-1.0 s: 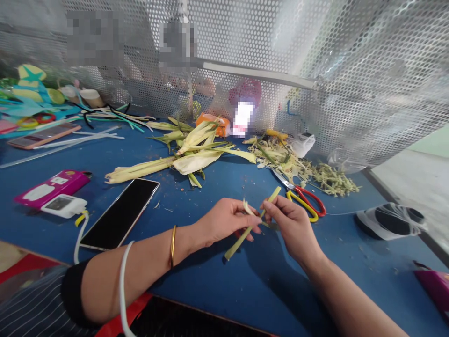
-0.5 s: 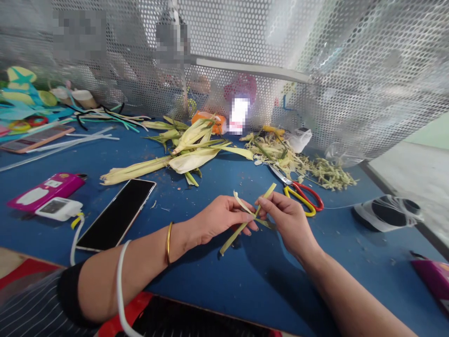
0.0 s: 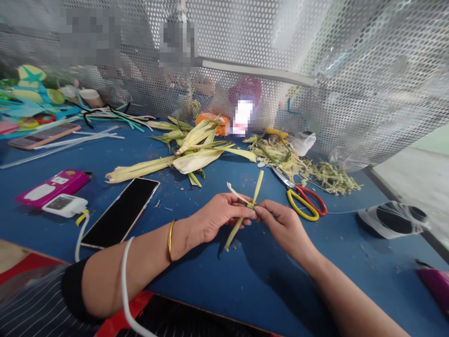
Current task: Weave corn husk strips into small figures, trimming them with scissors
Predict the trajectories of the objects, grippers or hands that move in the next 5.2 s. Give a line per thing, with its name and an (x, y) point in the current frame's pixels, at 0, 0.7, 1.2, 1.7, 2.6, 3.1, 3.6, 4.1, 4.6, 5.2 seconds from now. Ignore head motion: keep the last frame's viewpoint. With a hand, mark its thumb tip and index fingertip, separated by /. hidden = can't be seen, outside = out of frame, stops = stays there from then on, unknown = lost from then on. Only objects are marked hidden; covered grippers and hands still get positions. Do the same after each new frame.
small woven corn husk strip figure: (251, 206) (250, 208) (256, 221) (255, 217) (257, 242) (257, 212) (247, 210) (255, 209) (251, 212) (248, 209)
left hand: (259, 214)/(255, 205) (258, 207)/(251, 207) (260, 217)/(259, 219) (263, 222)/(261, 207) (264, 238)/(257, 255) (258, 213)/(266, 215) (253, 206)/(257, 207) (256, 214)/(264, 213) (259, 211)/(261, 210) (250, 218)/(258, 213)
right hand: (256, 206)/(256, 219) (255, 211)/(261, 230) (258, 205)/(257, 209) (274, 196)/(273, 202) (265, 213)/(259, 218) (261, 216)/(258, 218) (252, 222)/(243, 216) (246, 224)/(240, 224) (253, 211)/(255, 219) (253, 210)/(253, 217)

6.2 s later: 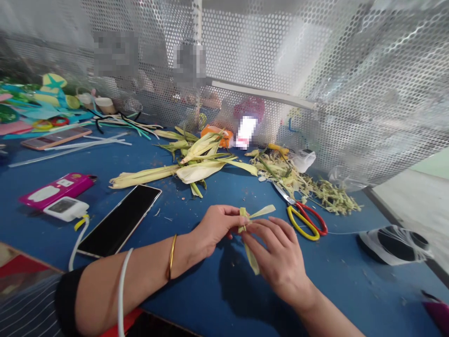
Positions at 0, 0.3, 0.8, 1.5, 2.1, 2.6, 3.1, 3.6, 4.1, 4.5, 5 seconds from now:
small woven corn husk strip figure: (245, 220) (254, 230) (254, 225) (251, 222) (251, 226) (251, 229) (254, 237) (260, 257) (258, 260) (251, 228) (245, 219)
left hand: (252, 221)/(250, 221) (253, 233)/(260, 234) (253, 227)/(250, 222) (251, 223)/(245, 217) (250, 228)/(246, 221) (253, 231)/(249, 224) (256, 236)/(259, 245) (262, 264)/(245, 268) (275, 277)/(255, 281) (259, 231)/(255, 243) (260, 224)/(251, 232)
right hand: (252, 239)/(240, 237) (262, 226)/(258, 233) (255, 219)/(255, 233) (259, 223)/(255, 230) (254, 223)/(253, 229) (253, 223)/(256, 229) (253, 222)/(253, 231) (260, 221)/(261, 233) (255, 224)/(258, 235) (261, 218)/(263, 231) (250, 245)/(239, 241)

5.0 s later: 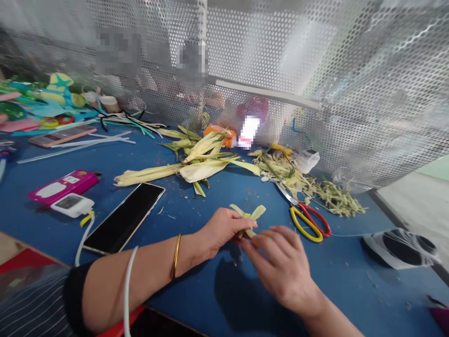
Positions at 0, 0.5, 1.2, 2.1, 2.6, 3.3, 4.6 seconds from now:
small woven corn husk strip figure: (248, 218) (254, 218) (253, 222) (252, 224) (264, 236) (261, 225) (257, 239)
left hand: (263, 224)/(254, 232) (264, 229)/(258, 234) (257, 224)/(259, 221) (266, 225)/(258, 227) (269, 239)/(265, 250) (269, 231)/(265, 227) (271, 237)/(254, 247)
right hand: (252, 244)/(241, 241) (256, 245)/(245, 236) (249, 265)/(237, 253) (261, 220)/(266, 240) (267, 217)/(271, 234) (274, 215)/(266, 222) (263, 218)/(259, 218)

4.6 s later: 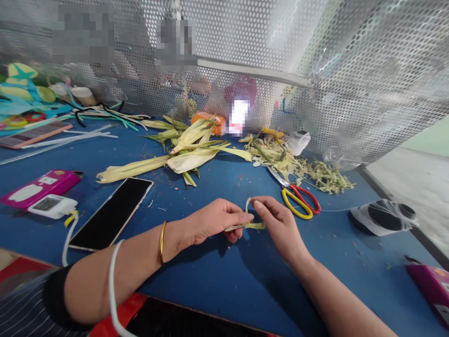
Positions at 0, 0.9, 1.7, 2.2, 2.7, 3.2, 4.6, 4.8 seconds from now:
small woven corn husk strip figure: (248, 223) (251, 239) (247, 206) (246, 209) (244, 201) (243, 202) (249, 217) (250, 226)
left hand: (260, 219)/(245, 230) (262, 238)/(248, 251) (251, 215)/(251, 213) (252, 215)/(253, 216) (251, 206)/(249, 201) (251, 209)/(248, 202) (257, 218)/(254, 228) (263, 222)/(254, 237)
right hand: (253, 202)/(250, 203) (249, 209)/(252, 217) (241, 231)/(233, 224) (240, 241)/(234, 243) (248, 216)/(252, 225) (243, 213)/(246, 230) (259, 202)/(261, 216) (263, 202)/(267, 188)

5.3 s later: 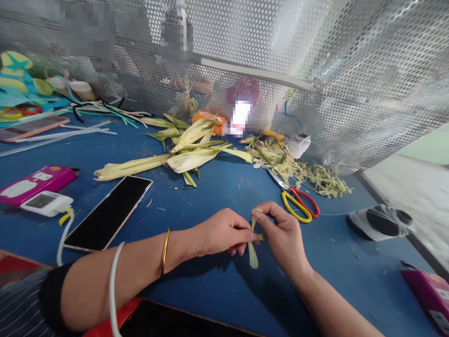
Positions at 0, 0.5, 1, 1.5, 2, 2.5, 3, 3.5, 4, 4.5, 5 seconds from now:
small woven corn husk strip figure: (253, 239) (243, 207) (242, 201) (244, 204) (248, 207) (242, 209) (240, 201) (244, 205) (245, 217) (248, 219) (250, 245)
left hand: (262, 236)/(252, 251) (253, 208)/(250, 216) (249, 200)/(252, 198) (250, 204)/(251, 200) (247, 207)/(256, 201) (247, 208)/(250, 207) (245, 197)/(251, 200) (252, 205)/(254, 206) (258, 217)/(254, 219) (259, 214)/(252, 226) (260, 242)/(248, 259)
right hand: (257, 210)/(256, 217) (249, 214)/(253, 232) (257, 214)/(253, 218) (240, 222)/(246, 243) (251, 212)/(246, 213) (253, 215)/(250, 226) (256, 214)/(249, 206) (258, 210)/(257, 219) (261, 208)/(260, 215) (263, 206)/(260, 214) (248, 221)/(252, 228)

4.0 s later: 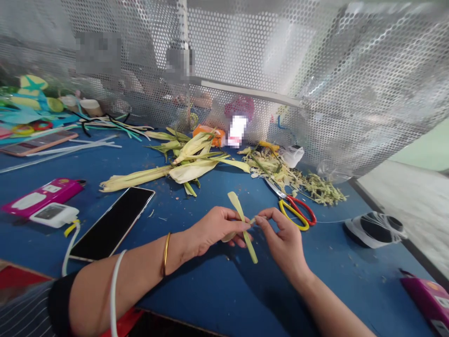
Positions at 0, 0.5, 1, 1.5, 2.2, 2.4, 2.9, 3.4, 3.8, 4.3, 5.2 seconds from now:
small woven corn husk strip figure: (244, 226) (247, 227) (250, 252) (247, 227) (244, 219) (245, 219) (250, 222) (243, 213) (244, 219) (251, 223) (244, 213)
left hand: (256, 225)/(253, 227) (256, 222)/(251, 234) (259, 249)/(247, 267) (248, 223)/(248, 237) (252, 221)/(255, 222) (251, 226)/(255, 223) (249, 223)/(256, 220) (245, 213)/(246, 211) (248, 220)/(251, 217) (252, 225)/(253, 236) (247, 215)/(245, 213)
right hand: (259, 216)/(258, 223) (261, 214)/(258, 223) (247, 228)/(250, 236) (258, 229)/(255, 231) (247, 235)/(240, 230) (244, 240)/(234, 237) (256, 219)/(258, 230) (253, 224)/(251, 217) (257, 227)/(244, 227) (257, 221)/(259, 230) (256, 222)/(247, 217)

